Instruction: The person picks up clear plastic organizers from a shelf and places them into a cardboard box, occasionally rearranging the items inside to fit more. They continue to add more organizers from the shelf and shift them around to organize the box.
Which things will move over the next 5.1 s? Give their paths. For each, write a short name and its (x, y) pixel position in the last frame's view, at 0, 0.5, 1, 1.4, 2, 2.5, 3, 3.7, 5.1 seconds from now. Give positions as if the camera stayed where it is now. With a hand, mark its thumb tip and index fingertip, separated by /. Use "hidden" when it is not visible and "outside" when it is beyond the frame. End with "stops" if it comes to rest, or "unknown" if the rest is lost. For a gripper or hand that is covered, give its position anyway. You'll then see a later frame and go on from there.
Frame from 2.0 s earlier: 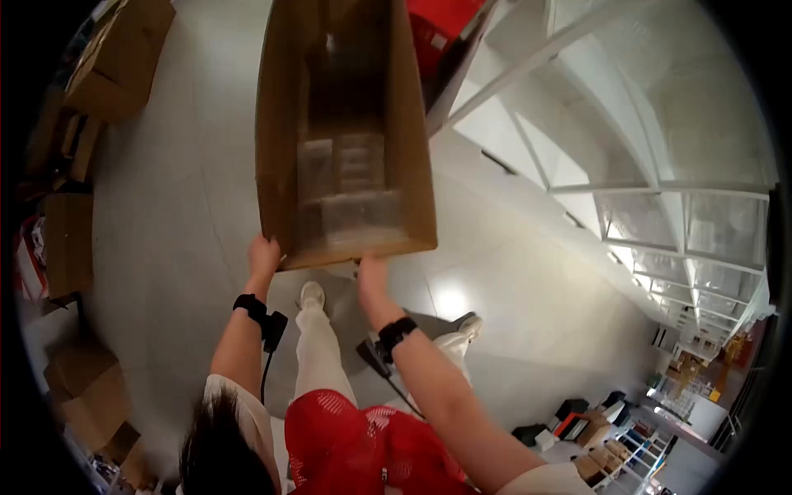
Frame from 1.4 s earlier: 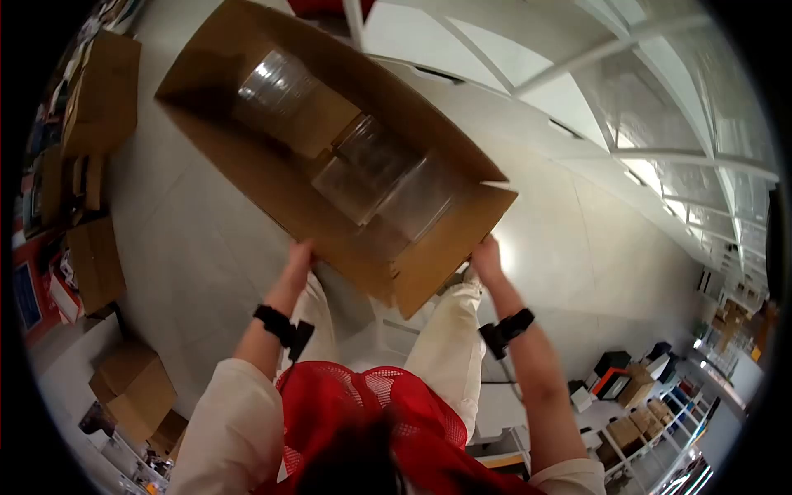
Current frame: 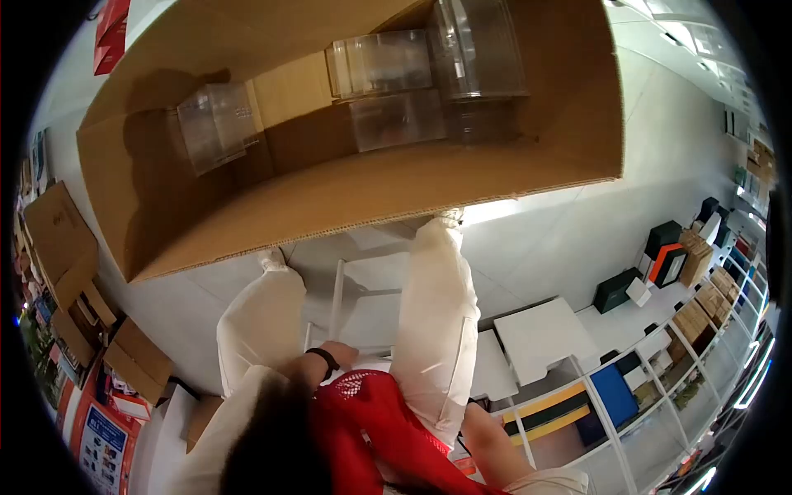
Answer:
large open cardboard box: (353, 118) (353, 118) (353, 118) (353, 118) (353, 118) (353, 118) (353, 118) (298, 82) (327, 96)
white chair: (365, 346) (320, 317) (308, 287) (264, 490) (264, 490) (264, 490) (264, 490) (264, 490) (342, 293)
left hand: (350, 367)/(350, 356) (296, 318)/(292, 301) (287, 271)/(291, 251) unknown
right hand: (437, 338)/(438, 330) (431, 351)/(433, 340) (432, 338)/(433, 322) (502, 291)/(499, 284) (471, 270)/(475, 266) (467, 272)/(467, 274) (605, 278)/(613, 267) (442, 216)/(436, 205) unknown

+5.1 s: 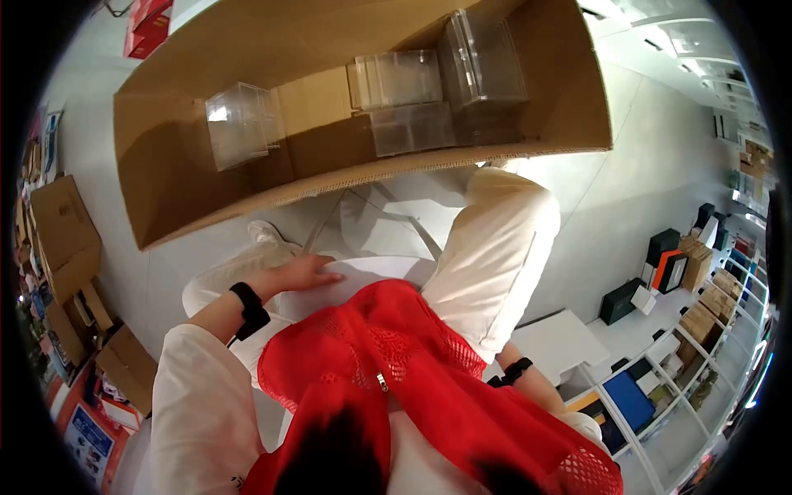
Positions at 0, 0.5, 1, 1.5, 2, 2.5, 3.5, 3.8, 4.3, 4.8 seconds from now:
white chair: (361, 276) (400, 241) (405, 213) (414, 214) stops
left hand: (341, 280)/(334, 267) (385, 243)/(386, 233) (403, 207)/(395, 202) (317, 295)/(324, 257) (333, 429)/(332, 430) (396, 302)/(413, 254) (234, 107)/(252, 99) (273, 14)/(296, 7) unknown

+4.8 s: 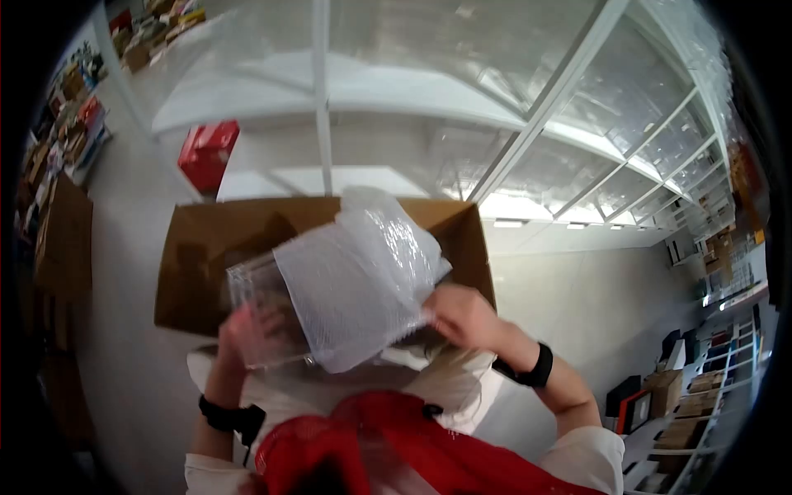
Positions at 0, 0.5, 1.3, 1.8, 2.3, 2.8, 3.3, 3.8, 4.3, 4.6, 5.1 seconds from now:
clear plastic drawer organizer with knobs: (309, 301) (201, 328) (293, 310) (343, 298) (372, 333) (368, 326) (369, 294) (368, 315) (355, 322) (364, 313) (344, 287)
left hand: (238, 305)/(262, 298) (152, 381)/(171, 363) unknown
right hand: (436, 317)/(433, 302) (526, 41)/(542, 30) unknown

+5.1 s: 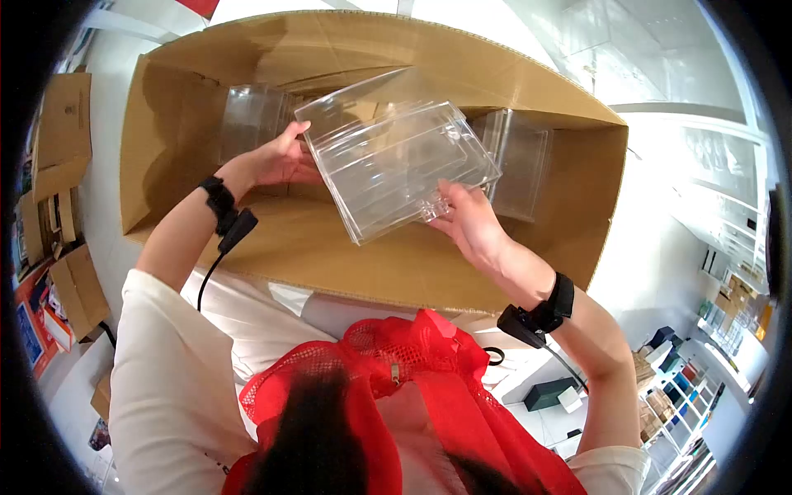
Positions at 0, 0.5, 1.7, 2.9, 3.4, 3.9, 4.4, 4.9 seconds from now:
large open cardboard box: (365, 161) (365, 161) (295, 146) (297, 158) (291, 162) (303, 167) (333, 149) (301, 164)
clear plastic drawer organizer with knobs: (396, 155) (376, 140) (313, 127) (315, 130) (312, 126) (311, 127) (319, 148) (289, 144)
left hand: (312, 123)/(333, 155) (285, 136)/(319, 168) (138, 146)/(133, 149) (137, 150)/(133, 150) (137, 149)/(134, 150) (137, 148)/(134, 149) (137, 142)/(134, 135) (131, 176)/(196, 151)
right hand: (443, 180)/(433, 183) (455, 111)/(454, 126) (287, 154)/(291, 158) (314, 148)/(340, 153) (337, 149)/(323, 151) (324, 143)/(323, 156) (365, 127)/(371, 151) (442, 56)/(406, 77)

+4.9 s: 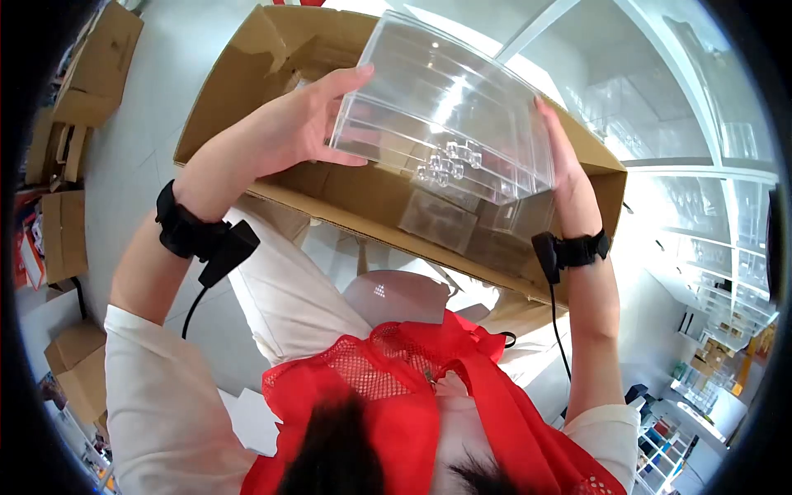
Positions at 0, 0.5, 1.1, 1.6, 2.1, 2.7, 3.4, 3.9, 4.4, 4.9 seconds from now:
large open cardboard box: (396, 155) (396, 155) (349, 127) (346, 129) (410, 142) (434, 149) (426, 139) (443, 151) (449, 150) (451, 153)
clear plastic drawer organizer with knobs: (445, 114) (321, 135) (315, 118) (308, 118) (311, 111) stops
left hand: (349, 56)/(372, 84) (303, 143)/(309, 147) (243, 186)/(249, 178) (245, 173)/(254, 166) (241, 179)/(250, 171) (275, 190)/(272, 180) (356, 179)/(363, 153) outside unknown
right hand: (542, 98)/(504, 106) (327, 121)/(334, 135) (312, 120)/(329, 116) (307, 124)/(339, 111) (377, 86)/(399, 77) (592, 280)/(609, 272) (562, 266)/(563, 261) (575, 277)/(578, 272) (554, 273)/(562, 263) (562, 280)/(571, 270)

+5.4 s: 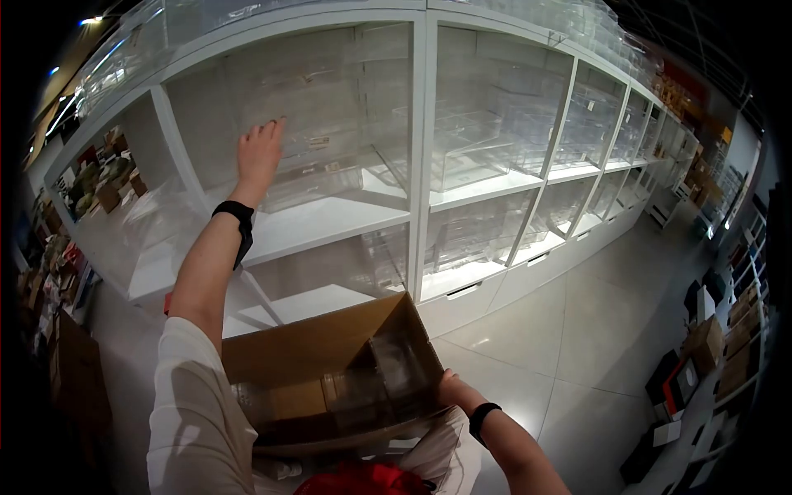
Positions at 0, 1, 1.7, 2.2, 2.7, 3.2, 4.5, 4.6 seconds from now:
large open cardboard box: (324, 379) (314, 390) (314, 390) (314, 390) (314, 390) (306, 400) (291, 422) (291, 422)
clear plastic container with label: (301, 130) (302, 128) (338, 207) (304, 374) (283, 408) (295, 402) (293, 413) (292, 413)
left hand: (277, 149)/(282, 121) (273, 158)/(239, 140) (271, 224)/(227, 175) (259, 404)/(250, 380) (238, 431)/(230, 407) (220, 455)/(227, 450) stops
right hand: (442, 392)/(445, 379) (338, 123)/(363, 128) (393, 201)/(395, 208) (344, 371)/(357, 366) (308, 388)/(305, 399) (288, 391)/(308, 396) (298, 411)/(313, 402) (296, 413)/(308, 407)

